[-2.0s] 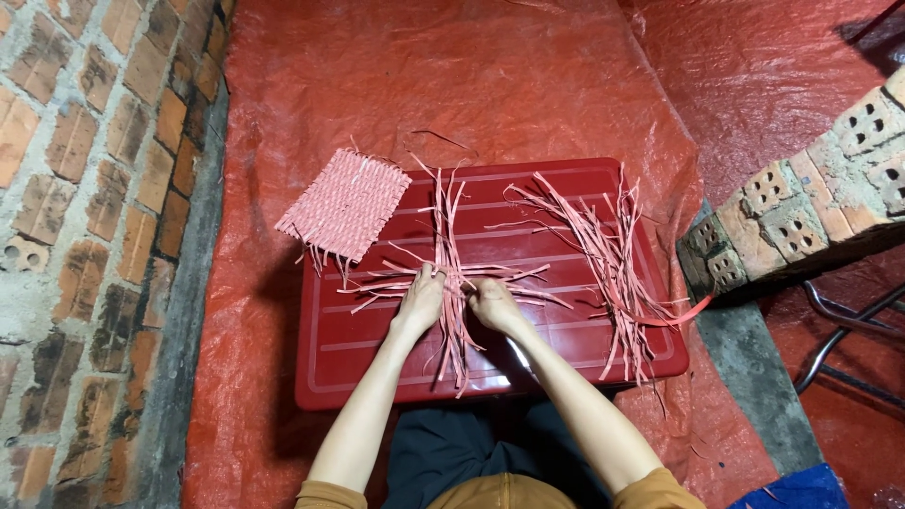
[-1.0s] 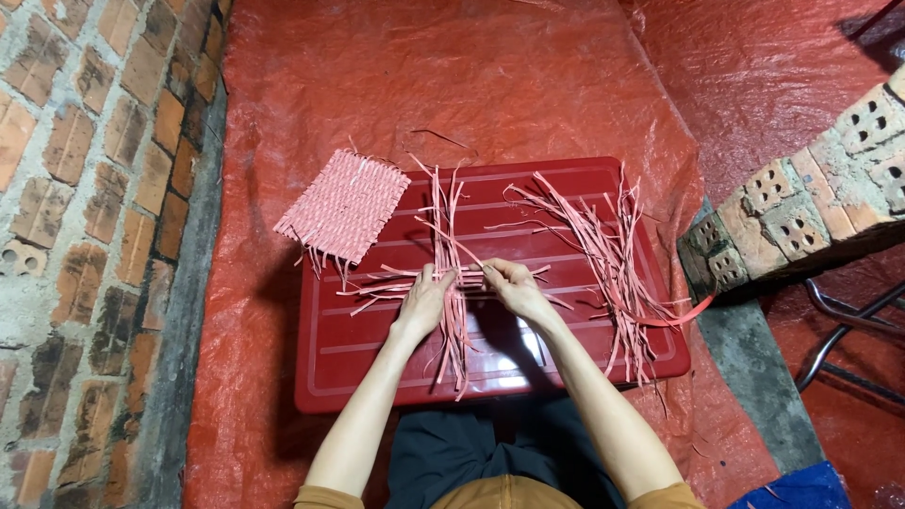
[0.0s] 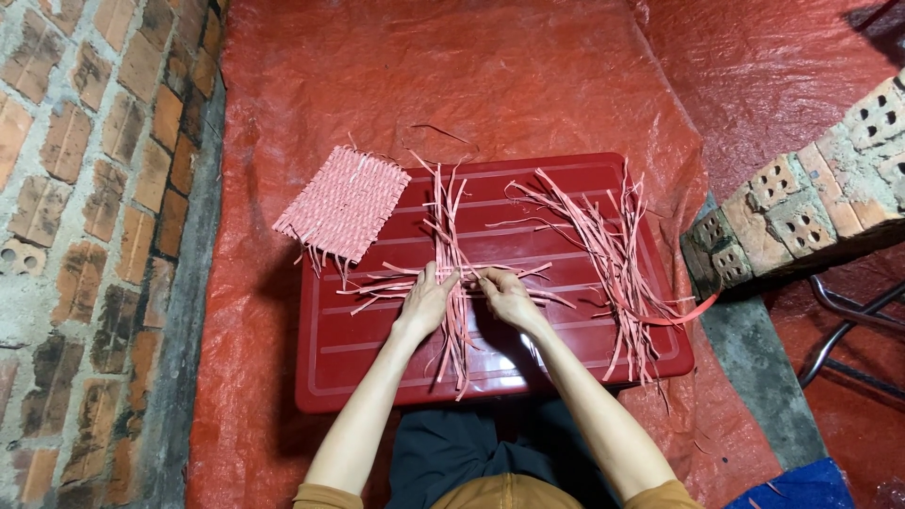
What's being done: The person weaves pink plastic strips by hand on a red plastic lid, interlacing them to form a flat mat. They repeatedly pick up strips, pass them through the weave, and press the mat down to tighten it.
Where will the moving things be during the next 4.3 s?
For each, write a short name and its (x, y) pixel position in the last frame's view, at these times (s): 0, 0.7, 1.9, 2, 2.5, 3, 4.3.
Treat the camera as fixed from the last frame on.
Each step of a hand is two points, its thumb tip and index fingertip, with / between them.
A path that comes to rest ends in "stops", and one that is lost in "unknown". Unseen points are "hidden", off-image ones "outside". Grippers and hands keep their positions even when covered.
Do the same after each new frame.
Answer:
pink plastic strip: (472, 273) (471, 278) (467, 280) (467, 280) (468, 280) (471, 294) (508, 288)
right hand: (482, 282)/(469, 285) (479, 281)/(466, 276) (478, 288)/(466, 283) (477, 289)/(467, 284) (478, 286)/(467, 280) (474, 305)/(464, 293) (513, 308)/(503, 296)

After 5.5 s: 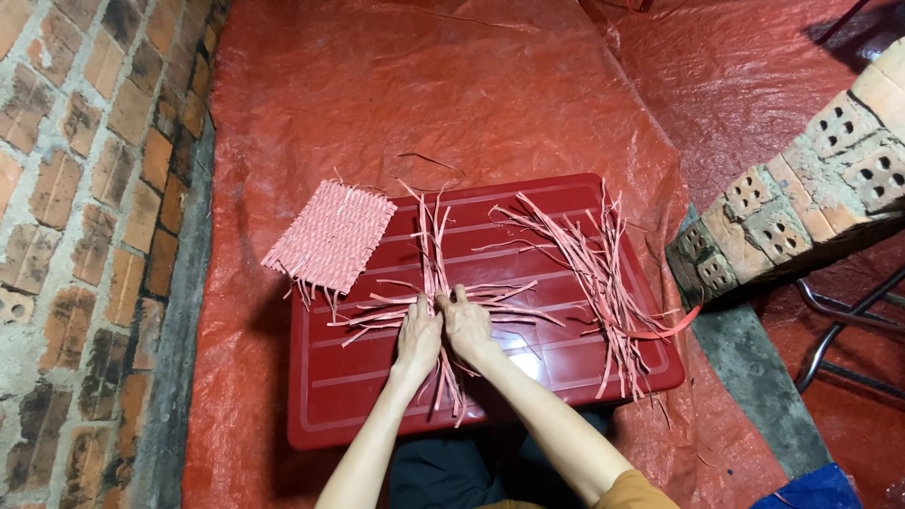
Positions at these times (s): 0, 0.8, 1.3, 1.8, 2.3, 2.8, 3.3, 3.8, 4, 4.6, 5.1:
pink plastic strip: (452, 297) (445, 277) (444, 281) (442, 283) (443, 272) (443, 274) (439, 285) (442, 280) (443, 280) (457, 260) (450, 267)
right hand: (450, 309)/(435, 298) (445, 281)/(442, 287) (444, 281)/(442, 283) (442, 266)/(444, 272) (434, 277)/(446, 275) (438, 280)/(436, 280) (435, 275)/(438, 281) (445, 268)/(445, 274) (441, 267)/(443, 273) (457, 267)/(461, 257) (444, 279)/(449, 275)

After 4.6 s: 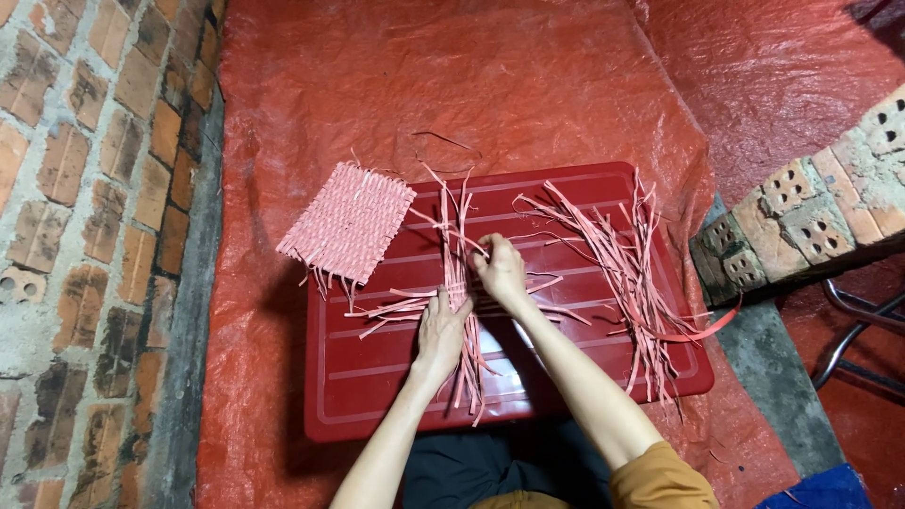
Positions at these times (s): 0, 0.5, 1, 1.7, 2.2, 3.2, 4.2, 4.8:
pink plastic strip: (478, 247) (468, 253) (471, 251) (468, 250) (467, 246) (470, 252) (466, 257) (465, 274)
right hand: (477, 255)/(482, 244) (461, 265)/(466, 261) (465, 261)/(466, 261) (455, 259)/(467, 257) (458, 255)/(464, 254) (459, 259)/(461, 261) (462, 266)/(463, 266) (467, 280)/(461, 265)

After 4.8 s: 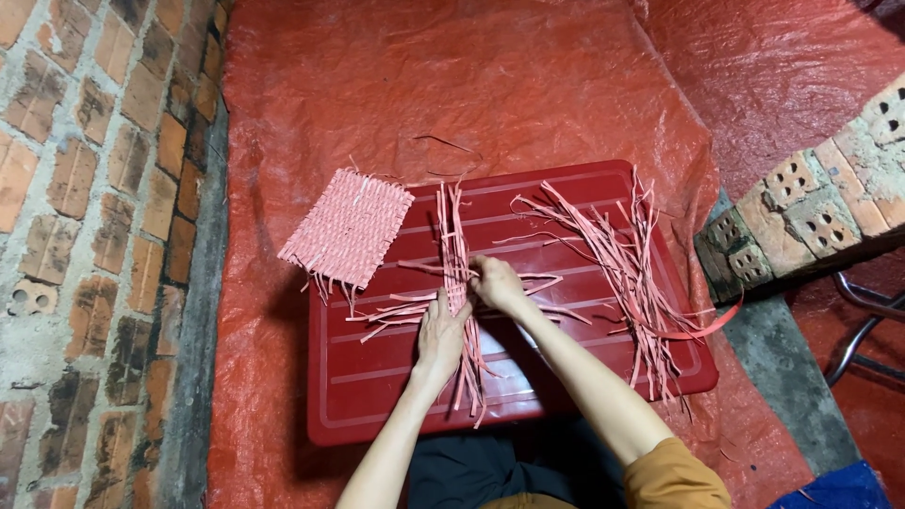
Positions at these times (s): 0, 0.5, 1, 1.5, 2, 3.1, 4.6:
pink plastic strip: (471, 273) (470, 292) (473, 292) (473, 293) (475, 294) (472, 298) (457, 257)
left hand: (456, 320)/(472, 302) (455, 320)/(468, 308) (457, 320)/(466, 310) (449, 317)/(454, 301) (448, 318)/(453, 299) (447, 318)/(461, 296) (455, 317)/(459, 310)
right hand: (473, 279)/(466, 264) (476, 295)/(466, 289) (475, 303)/(462, 293) (485, 309)/(466, 297) (488, 313)/(467, 297) (485, 307)/(470, 294) (461, 266)/(456, 264)

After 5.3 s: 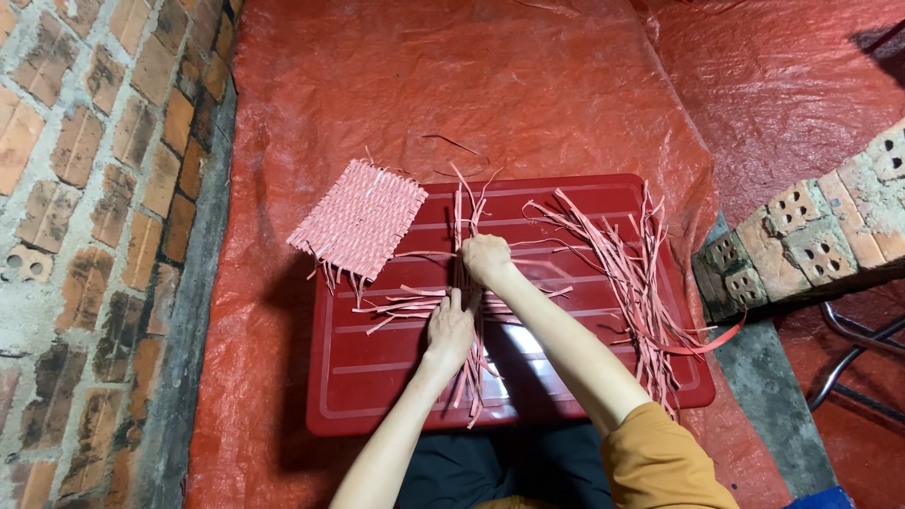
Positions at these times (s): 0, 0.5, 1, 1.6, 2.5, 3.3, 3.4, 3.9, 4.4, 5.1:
pink plastic strip: (471, 253) (472, 254) (473, 254) (471, 253) (468, 274) (458, 282) (458, 282) (465, 287) (465, 292) (481, 291)
right hand: (469, 249)/(473, 256) (475, 255)/(474, 254) (477, 249)/(475, 255) (473, 253)/(473, 259) (458, 266)/(464, 269) (452, 271)/(460, 273) (452, 274)/(464, 271) (451, 280)/(469, 269) (456, 280)/(466, 275) (480, 281)/(476, 283)

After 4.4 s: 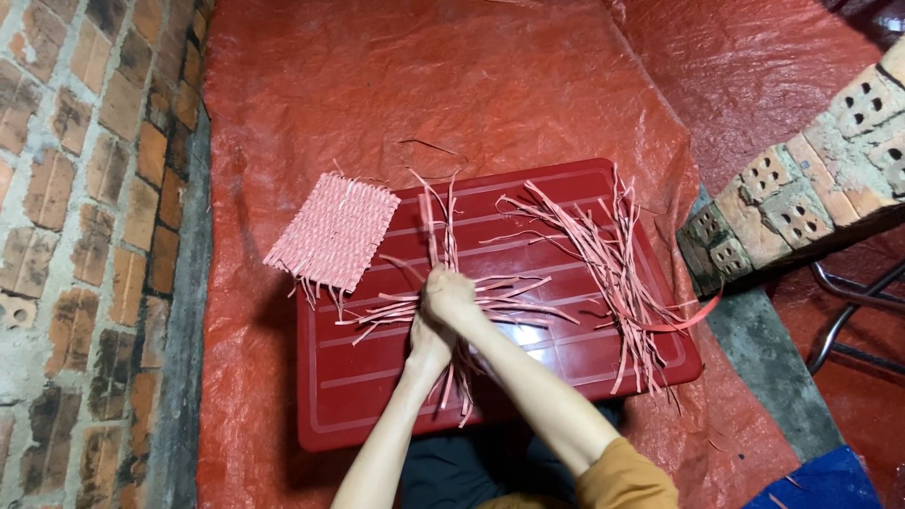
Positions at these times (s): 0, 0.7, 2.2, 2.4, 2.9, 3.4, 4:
left hand: (447, 323)/(455, 302) (450, 321)/(455, 307) (450, 320)/(460, 299) (452, 319)/(456, 308) (444, 322)/(447, 319) stops
right hand: (434, 279)/(443, 273) (457, 277)/(454, 279) (467, 283)/(452, 274) (461, 276)/(446, 275) (440, 294)/(449, 301) (449, 301)/(446, 292) (453, 269)/(456, 274)

